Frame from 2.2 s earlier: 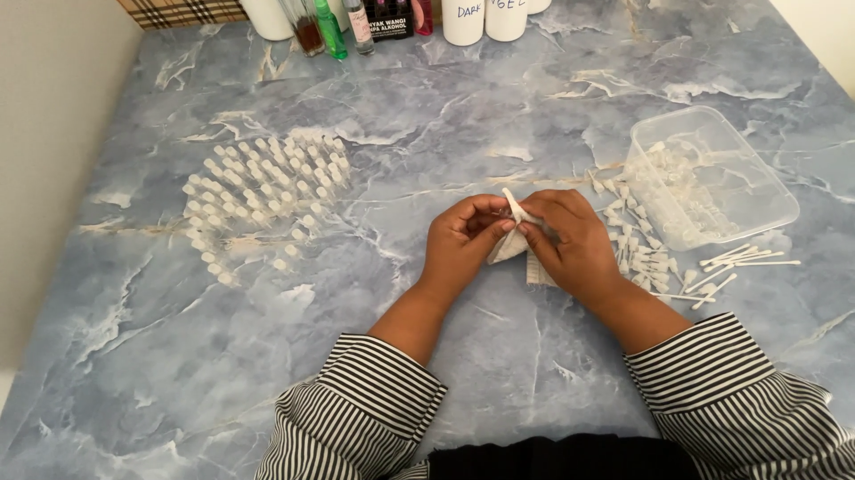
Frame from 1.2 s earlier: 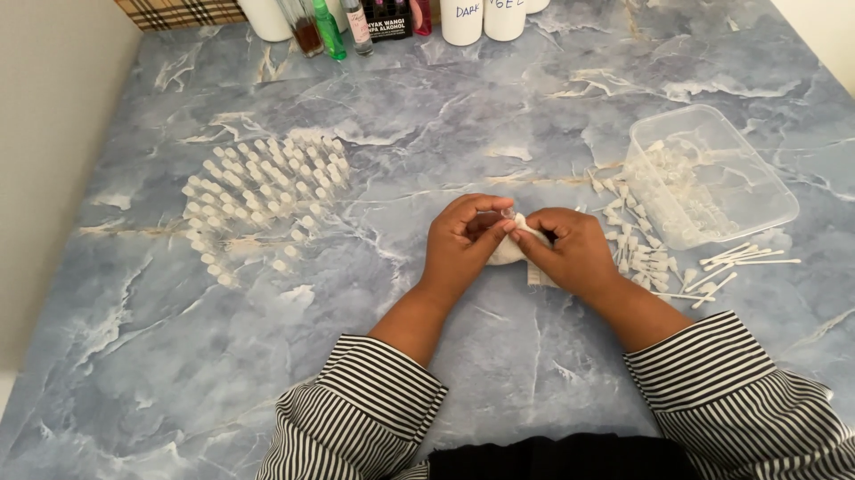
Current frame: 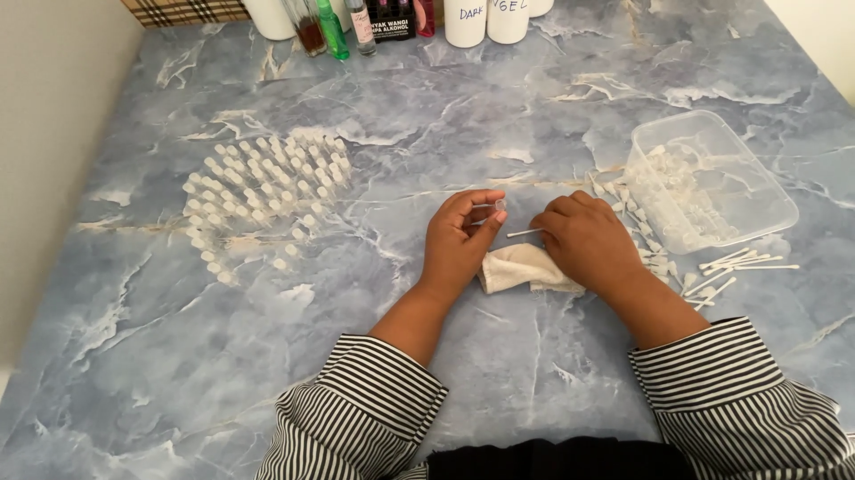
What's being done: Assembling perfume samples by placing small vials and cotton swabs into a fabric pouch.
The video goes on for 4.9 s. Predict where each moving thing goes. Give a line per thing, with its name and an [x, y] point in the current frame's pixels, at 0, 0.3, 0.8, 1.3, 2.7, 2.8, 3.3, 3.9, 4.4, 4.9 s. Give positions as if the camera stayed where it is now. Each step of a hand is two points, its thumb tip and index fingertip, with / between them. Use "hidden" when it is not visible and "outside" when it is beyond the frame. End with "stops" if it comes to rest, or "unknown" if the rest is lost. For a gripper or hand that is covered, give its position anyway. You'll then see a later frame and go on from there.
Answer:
white spray top with thin tube: hidden hidden hidden hidden hidden hidden hidden hidden [570, 185] [502, 217]
left hand: [502, 213]/[500, 194] [511, 218]/[508, 200] [508, 218]/[513, 200] [506, 224]/[511, 202] [528, 222]/[538, 198] [548, 237]/[557, 215] [566, 222]/[575, 206] [578, 212]/[583, 196] [573, 186]/[584, 161] [495, 213]/[491, 207]
right hand: [545, 234]/[540, 228] [526, 231]/[523, 214] [512, 239]/[510, 222] [511, 242]/[509, 227] [590, 189]/[590, 183] [584, 194]/[583, 186] [597, 210]/[589, 204] [602, 203]/[595, 199] [575, 185]/[583, 158] [534, 220]/[531, 212]

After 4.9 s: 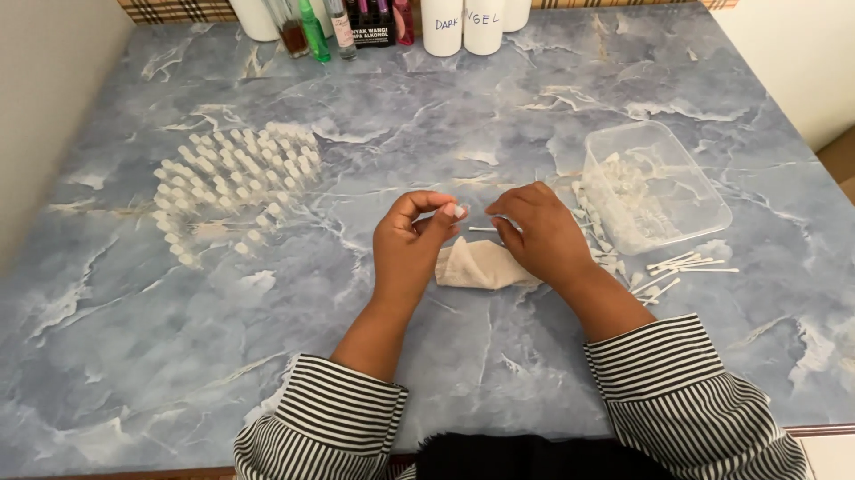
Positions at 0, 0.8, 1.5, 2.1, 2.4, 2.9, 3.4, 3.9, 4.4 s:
white spray top with thin tube: [458, 211] [437, 213] [455, 218] [452, 218] [452, 219] [456, 221] [458, 222] [446, 218] [440, 215]
white cotton swab: [485, 229] [475, 212] [463, 213] [463, 212] [464, 215] [468, 217] [472, 218] [507, 201] hidden
left hand: [451, 206]/[449, 201] [426, 210]/[426, 205] [448, 219]/[447, 214] [448, 217]/[446, 213] [449, 217]/[445, 211] [451, 219]/[448, 213] [456, 222]/[452, 213] [439, 217]/[442, 205] [436, 215]/[441, 202]
right hand: [495, 218]/[492, 211] [491, 218]/[492, 217] [485, 222]/[485, 224] [482, 223]/[485, 221] [481, 225]/[485, 225] [485, 224]/[486, 224] [488, 226]/[490, 226] [528, 211]/[531, 212] [477, 248]/[476, 235]

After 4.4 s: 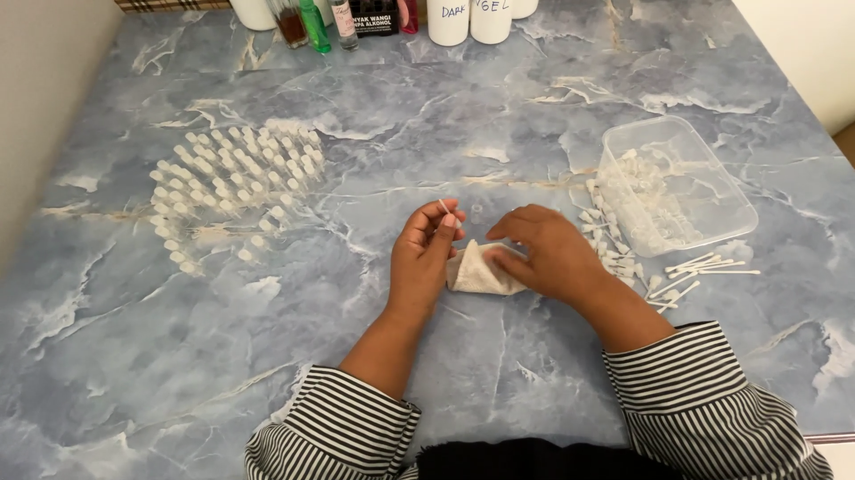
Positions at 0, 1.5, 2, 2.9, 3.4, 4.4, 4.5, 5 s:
cream fabric cloth: [486, 269] [546, 244] [508, 266] [512, 270] [515, 278] [520, 292] stops
white spray top with thin tube: [453, 219] [477, 220] hidden hidden hidden hidden hidden hidden
left hand: [449, 218]/[454, 204] [480, 231]/[476, 212] [497, 246]/[493, 233] [504, 252]/[504, 232] [499, 249]/[496, 234] [487, 233]/[482, 229] [481, 230]/[479, 226] [489, 233]/[486, 227]
right hand: [491, 251]/[489, 238] [544, 202]/[544, 211] [516, 234]/[506, 222] [511, 231]/[512, 220] [500, 243]/[495, 226] [502, 263]/[501, 252] [500, 270]/[497, 259] [494, 248]/[493, 231]

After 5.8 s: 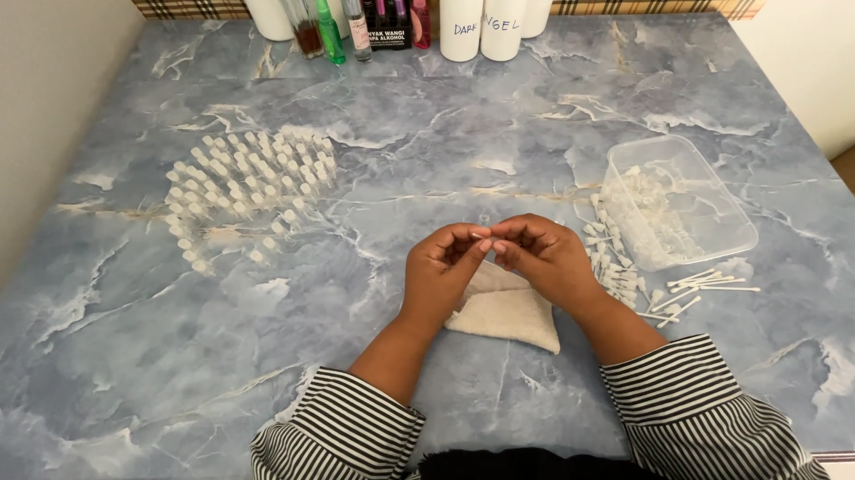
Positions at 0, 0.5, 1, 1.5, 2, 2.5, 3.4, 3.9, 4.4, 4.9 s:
small clear vial: [484, 219] [483, 224] [483, 229] [489, 236] [493, 237] [496, 233] [498, 227] [487, 219] [502, 229] [501, 228]
white spray top with thin tube: [489, 240] [515, 222] [515, 227] [507, 230] [502, 227] [499, 217] [501, 215] [505, 223] [509, 221] [504, 213]
left hand: [489, 240]/[487, 230] [490, 251]/[479, 205] [486, 237]/[487, 218] [491, 243]/[496, 227] [492, 245]/[496, 231] [497, 240]/[499, 222] [500, 237]/[499, 223] [485, 228]/[477, 210] [499, 242]/[499, 221] [501, 241]/[501, 224]
right hand: [497, 247]/[495, 230] [513, 225]/[514, 216] [512, 228]/[510, 223] [509, 230]/[505, 226] [506, 230]/[506, 225] [488, 251]/[493, 203] [498, 241]/[498, 209] [509, 229]/[506, 224] [514, 229]/[514, 211] [508, 236]/[508, 203]

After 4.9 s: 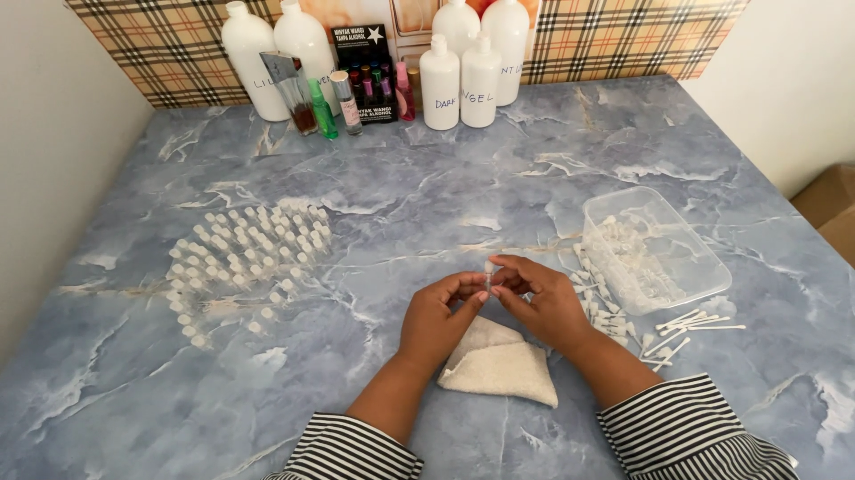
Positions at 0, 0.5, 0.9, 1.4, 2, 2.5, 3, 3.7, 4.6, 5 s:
small clear vial: [488, 283] [485, 284] [485, 291] [482, 292] [486, 283] [486, 279] [487, 285] [301, 344] [249, 351] [255, 351]
white spray top with thin tube: [489, 268] [484, 273] [483, 284] [482, 279] [490, 271] [501, 278] [490, 276] [303, 334] [251, 340] [256, 341]
left hand: [488, 295]/[488, 279] [484, 296]/[484, 277] [490, 294]/[487, 281] [485, 285]/[491, 279] [485, 291]/[484, 274] [482, 287]/[482, 271] [484, 296]/[483, 274] [298, 355]/[292, 332] [243, 362]/[241, 343] [245, 364]/[243, 344]
right hand: [495, 289]/[492, 259] [492, 293]/[490, 262] [489, 302]/[485, 271] [483, 311]/[479, 266] [490, 300]/[491, 260] [497, 286]/[497, 268] [490, 285]/[490, 262] [302, 342]/[296, 325] [246, 343]/[245, 334] [251, 343]/[251, 335]

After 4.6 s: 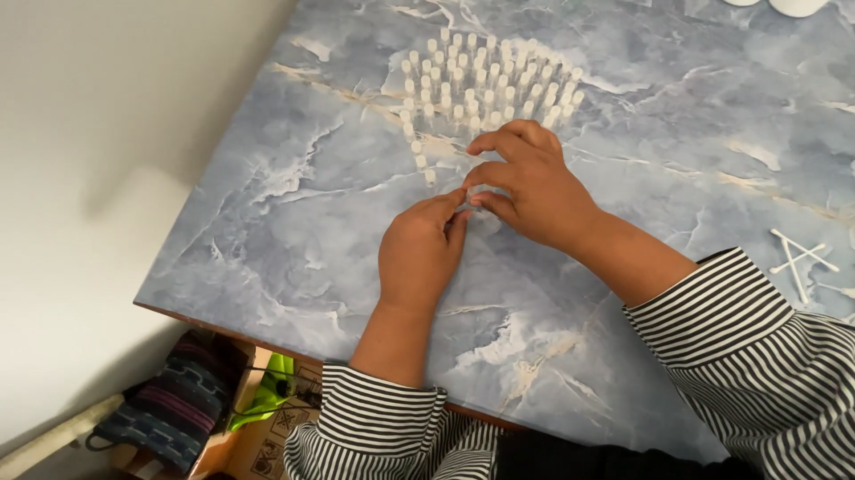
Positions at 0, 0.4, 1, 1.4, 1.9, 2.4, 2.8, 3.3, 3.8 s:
small clear vial: [469, 205] [470, 208] [474, 204] [473, 203] [492, 199] stops
white spray top with thin tube: [473, 195] [474, 197] [478, 194] [476, 192] [492, 190] stops
left hand: [466, 215]/[465, 195] [463, 217]/[462, 196] [465, 219]/[465, 194] [462, 216]/[462, 194] [492, 222]/[494, 214] [697, 245]/[723, 214] [728, 248]/[754, 213] [732, 259]/[761, 216] [747, 257]/[775, 215]
right hand: [470, 197]/[470, 187] [471, 198]/[473, 189] [474, 199]/[473, 187] [474, 204]/[470, 183] [528, 228]/[522, 186] [688, 242]/[700, 204] [680, 256]/[688, 237] [697, 257]/[696, 237] [714, 255]/[709, 231]

